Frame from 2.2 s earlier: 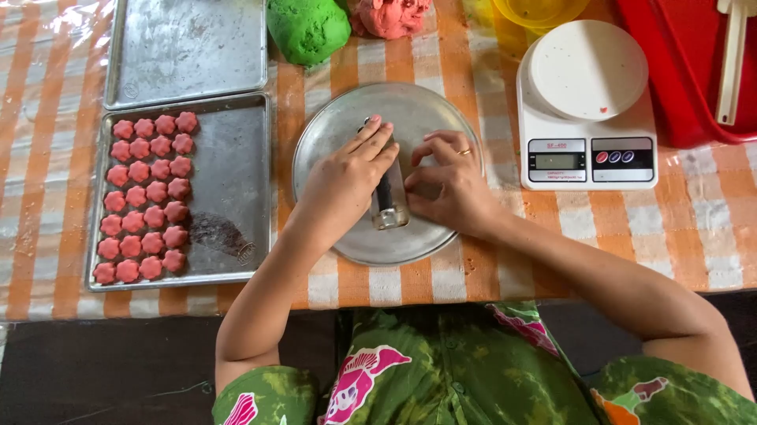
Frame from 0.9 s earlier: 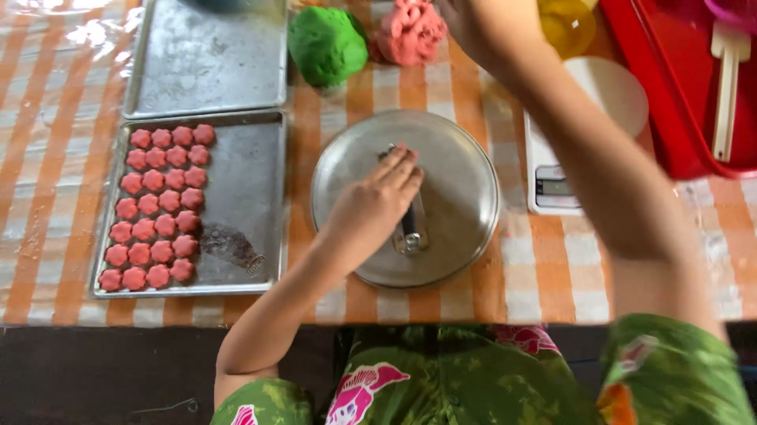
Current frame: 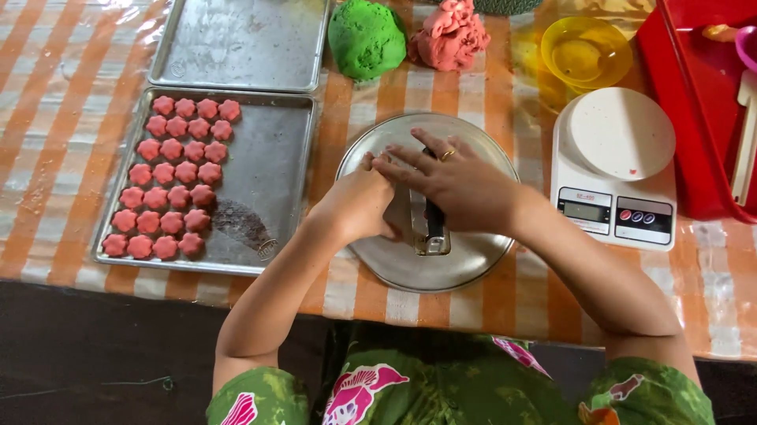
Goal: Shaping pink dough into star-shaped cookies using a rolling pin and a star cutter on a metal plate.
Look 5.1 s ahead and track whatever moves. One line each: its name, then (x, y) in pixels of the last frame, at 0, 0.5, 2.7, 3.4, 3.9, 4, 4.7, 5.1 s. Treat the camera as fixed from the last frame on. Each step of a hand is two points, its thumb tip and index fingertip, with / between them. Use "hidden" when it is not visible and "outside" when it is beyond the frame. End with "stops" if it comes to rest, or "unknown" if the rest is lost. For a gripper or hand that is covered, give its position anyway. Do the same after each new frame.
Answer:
metal cookie cutter mold with dark handle: (431, 207) (427, 207) (488, 24) hidden hidden hidden hidden hidden
pink star-shaped cookie: hidden hidden (418, 167) (435, 157) (435, 152) (423, 134) (229, 108) (247, 108)
left hand: (393, 245)/(390, 175) (394, 240)/(388, 180) (420, 172)/(432, 147) (431, 147)/(433, 126) (428, 145)/(434, 139) (412, 133)/(419, 123) (224, 102)/(229, 97) (236, 100)/(245, 99)
right hand: (436, 217)/(384, 165) (428, 204)/(388, 168) (477, 56)/(472, 51) (438, 170)/(426, 159) (440, 158)/(437, 142) (447, 155)/(442, 144) (449, 168)/(440, 161) (447, 168)/(438, 165)

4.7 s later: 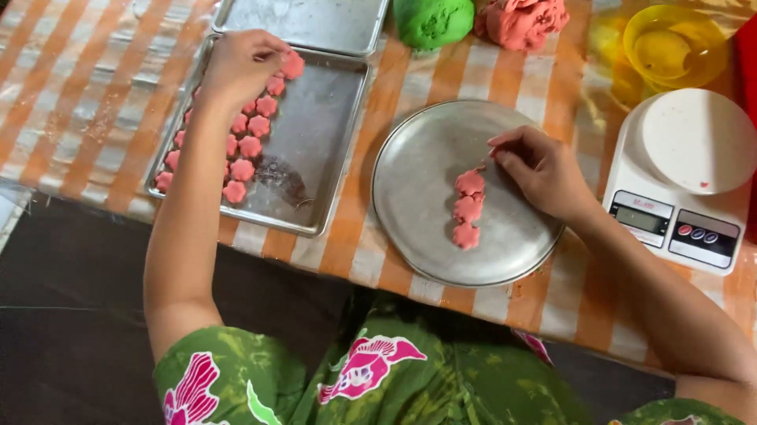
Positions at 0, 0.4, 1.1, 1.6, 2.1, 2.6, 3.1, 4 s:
pink star-shaped cookie: (291, 65) (306, 68) (309, 69) (310, 70) (321, 68) stops
left hand: (285, 59)/(291, 55) (296, 59)/(305, 60) (315, 76)/(303, 62) (309, 80)/(302, 66) (462, 171)/(468, 159) (468, 175)/(456, 172) (472, 192)/(472, 168) (480, 168)/(489, 153)
right hand: (502, 156)/(494, 147) (500, 156)/(491, 151) (501, 159)/(491, 153) (502, 164)/(492, 152) (496, 172)/(485, 158) (490, 173)/(485, 165) (491, 171)/(484, 163) (484, 170)/(476, 166)

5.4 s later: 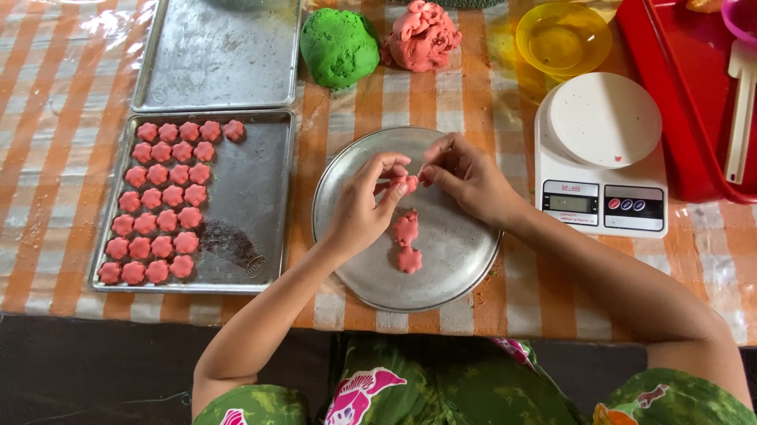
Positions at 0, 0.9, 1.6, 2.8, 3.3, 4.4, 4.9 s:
right hand: (426, 169)/(422, 161) (426, 172)/(422, 169) (420, 174)/(414, 172) (418, 184)/(416, 174) (421, 179)/(419, 174) stops

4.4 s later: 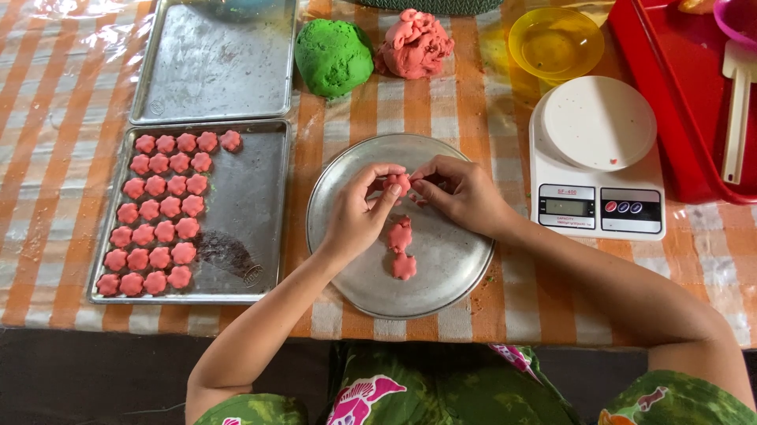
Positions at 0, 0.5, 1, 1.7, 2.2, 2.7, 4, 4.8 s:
pink star-shaped cookie: (399, 184) (399, 185) (401, 186) (401, 188) (397, 183) (400, 185) (252, 139) (250, 142)
left hand: (398, 185)/(403, 171) (400, 186)/(406, 173) (406, 189)/(413, 176) (410, 195)/(415, 177) (394, 183)/(402, 170) (404, 188)/(411, 176) (252, 136)/(247, 126) (358, 184)/(364, 169)

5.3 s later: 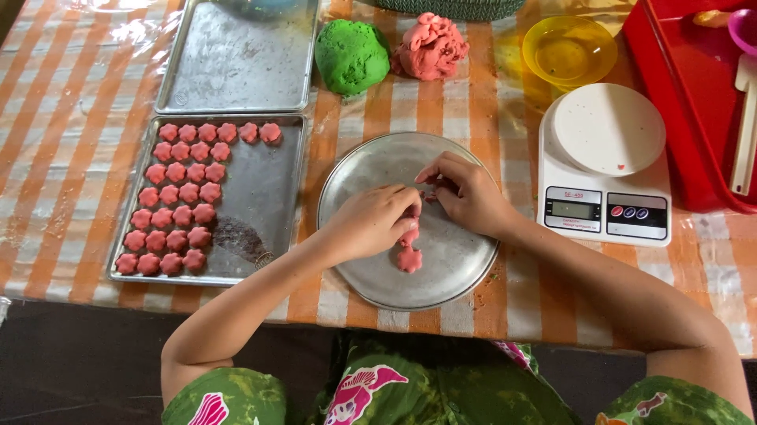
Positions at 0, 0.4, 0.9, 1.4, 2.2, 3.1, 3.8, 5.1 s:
pink star-shaped cookie: (409, 233) (409, 231) (411, 182) (417, 183) (404, 178) (412, 178) stops
left hand: (413, 225)/(412, 216) (417, 221)/(414, 221) (401, 171)/(417, 160) (416, 195)/(413, 154) (410, 180)/(413, 164) (420, 184)/(419, 166) stops
right hand: (442, 190)/(424, 184) (438, 188)/(423, 184) (433, 171)/(422, 175) (425, 188)/(423, 177) (428, 184)/(430, 169) (427, 185)/(425, 179) (432, 178)/(425, 173) (426, 182)/(425, 178)

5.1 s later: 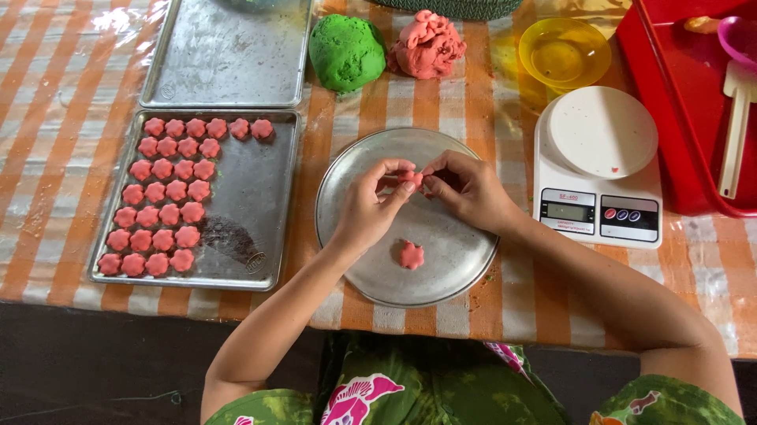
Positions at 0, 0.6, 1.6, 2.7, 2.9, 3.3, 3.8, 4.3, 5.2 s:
pink star-shaped cookie: (409, 179) (407, 174) (413, 184) (283, 129) stops
pink star-shaped cookie: (410, 255) (410, 255) (410, 255) (410, 255) (410, 255) (410, 255) (415, 256) (419, 257) (411, 180)
left hand: (415, 182)/(414, 169) (407, 175)/(402, 161) (416, 186)/(419, 173) (280, 128)/(280, 119) (288, 136)/(286, 122) (388, 206)/(393, 191) (419, 261)/(421, 251) (421, 258)/(422, 247) (408, 177)/(407, 168)
right hand: (424, 183)/(423, 178) (436, 168)/(430, 184) (433, 184)/(431, 181) (432, 183)/(429, 184) (434, 184)/(430, 185) (432, 189)/(425, 196) (433, 195)/(425, 202) (431, 195)/(423, 201) (421, 193)/(419, 180)

